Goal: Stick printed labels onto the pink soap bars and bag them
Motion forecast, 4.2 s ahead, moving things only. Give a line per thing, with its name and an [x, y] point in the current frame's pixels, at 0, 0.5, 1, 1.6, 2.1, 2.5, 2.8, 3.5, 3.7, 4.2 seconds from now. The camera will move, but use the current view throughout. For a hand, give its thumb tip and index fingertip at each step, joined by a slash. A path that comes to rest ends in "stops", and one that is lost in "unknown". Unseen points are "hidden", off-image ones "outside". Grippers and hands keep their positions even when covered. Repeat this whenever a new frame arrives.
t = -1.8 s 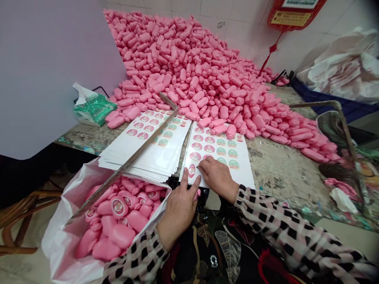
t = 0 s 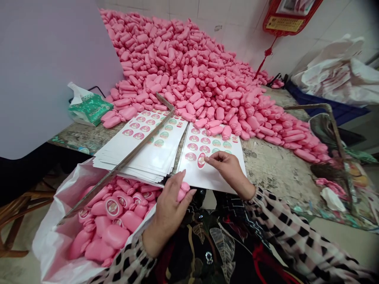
pink soap bar: [183, 191] [196, 174] [195, 175] [188, 178] hidden hidden hidden hidden hidden hidden
oval pink label: [201, 160] [198, 172] [196, 175] [190, 186] hidden hidden hidden hidden hidden hidden
white sheet of round stickers: [213, 153] [213, 153] [213, 153] [213, 153] [213, 154] [216, 146] [216, 147] [201, 160] [183, 167] [170, 164]
left hand: [191, 189]/[186, 171] [190, 153]/[206, 158] [191, 153]/[207, 159] [198, 171]/[193, 168] [115, 196]/[116, 194] [194, 179]/[195, 178] [218, 158]/[217, 158] [195, 169]/[190, 165] [170, 180]/[167, 173] [156, 182]/[159, 174]
right hand: [206, 158]/[209, 162] [205, 170]/[207, 173] [203, 173]/[205, 175] [211, 177]/[216, 174] [230, 192]/[220, 180] [234, 179]/[226, 176] [231, 178]/[227, 176] [205, 131]/[197, 126] [206, 133]/[198, 127] [204, 149]/[211, 150]

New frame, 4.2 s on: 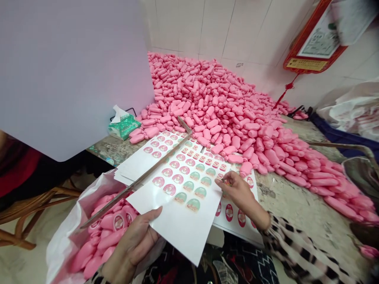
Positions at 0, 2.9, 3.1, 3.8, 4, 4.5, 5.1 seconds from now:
white sheet of round stickers: [182, 192] [160, 159] stops
small thin blade tool: hidden hidden hidden [293, 171] [272, 185] hidden hidden
right hand: [217, 181]/[224, 182] [315, 168]/[318, 166] [302, 168]/[304, 164] [288, 168]/[275, 165] [279, 165]/[267, 162] [239, 169]/[236, 158] [280, 182]/[271, 171]

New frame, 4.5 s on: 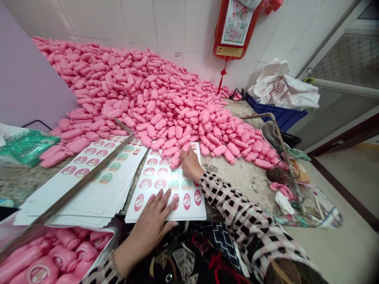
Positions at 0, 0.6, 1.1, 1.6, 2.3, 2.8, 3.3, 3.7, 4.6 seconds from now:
pink soap bar: [176, 159] [174, 163] [174, 163] [167, 170] [153, 179] stops
pink soap bar: hidden hidden hidden hidden hidden hidden [164, 154] [149, 164] [149, 164]
pink soap bar: hidden hidden hidden hidden hidden hidden hidden [205, 144] [166, 156]
right hand: [183, 159]/[181, 149] [219, 159]/[213, 152] [218, 157]/[217, 153] [167, 163]/[166, 157] [197, 143]/[206, 139] [185, 146]/[191, 146] [200, 143]/[205, 140] [205, 147]/[210, 143] [217, 157]/[217, 151]

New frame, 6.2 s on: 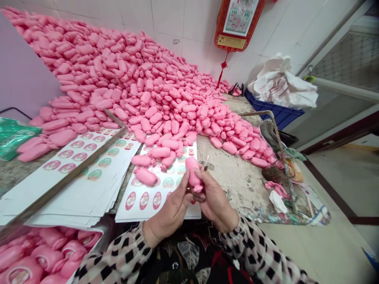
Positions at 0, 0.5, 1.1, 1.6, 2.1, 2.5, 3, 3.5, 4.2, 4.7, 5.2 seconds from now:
small thin blade tool: [206, 163] [202, 161] [251, 252] [231, 215] [213, 183] [200, 159] [196, 160] [195, 161] [195, 161] [195, 163] hidden
pink soap bar: [194, 173] [174, 192] [173, 186] [179, 180] [187, 190] [187, 182] [191, 177] stops
left hand: [188, 192]/[187, 170] [175, 180]/[177, 181] [178, 175]/[181, 176] [180, 168]/[186, 172] [188, 187]/[186, 184] [195, 187]/[193, 186] [193, 181]/[194, 166] stops
right hand: [196, 171]/[193, 175] [205, 164]/[202, 162] [257, 252]/[253, 256] [206, 185]/[205, 180] [197, 183]/[195, 180] [201, 161]/[197, 161] [198, 159]/[199, 160] [197, 159]/[198, 162] stops

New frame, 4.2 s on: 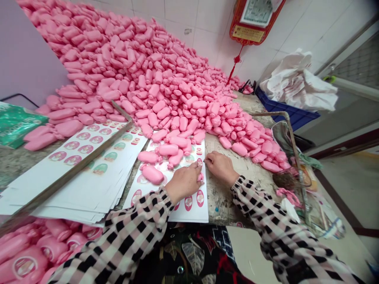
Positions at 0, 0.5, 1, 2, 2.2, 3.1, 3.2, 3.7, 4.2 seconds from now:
pink soap bar: [200, 177] [200, 177] [200, 178] [200, 180] [200, 180] [200, 180] [200, 180] [200, 181] [187, 175]
oval pink label: [200, 163] [200, 163] [200, 163] [200, 163] [200, 163] [200, 163] [200, 163] [203, 160] [193, 174]
left hand: [202, 182]/[202, 166] [202, 183]/[203, 166] [202, 183]/[203, 166] [201, 187]/[206, 172] [201, 187]/[206, 172] [202, 187]/[207, 173] [202, 188]/[207, 173] [202, 187]/[206, 172] [180, 154]/[194, 163]
right hand: [206, 160]/[206, 162] [206, 162]/[207, 165] [206, 161]/[207, 164] [205, 162]/[208, 165] [204, 162]/[208, 165] [203, 163]/[208, 165] [203, 162]/[208, 164] [207, 159]/[213, 162] [199, 175]/[205, 177]

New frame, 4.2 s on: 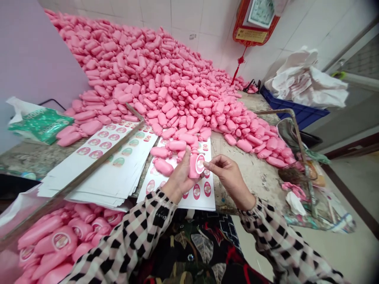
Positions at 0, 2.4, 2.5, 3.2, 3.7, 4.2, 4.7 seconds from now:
pink soap bar: [245, 146] [242, 146] [243, 145] [196, 191] [206, 188] stops
left hand: [188, 146]/[201, 155] [73, 225]/[81, 224] [84, 211]/[86, 204] [206, 203]/[204, 197] [208, 195]/[209, 181] [209, 196]/[211, 181] [210, 196]/[213, 180]
right hand: [206, 164]/[211, 167] [242, 148]/[247, 144] [241, 150]/[248, 144] [219, 170]/[214, 170] [215, 169]/[214, 170] [215, 171]/[213, 172] [211, 170]/[214, 173]

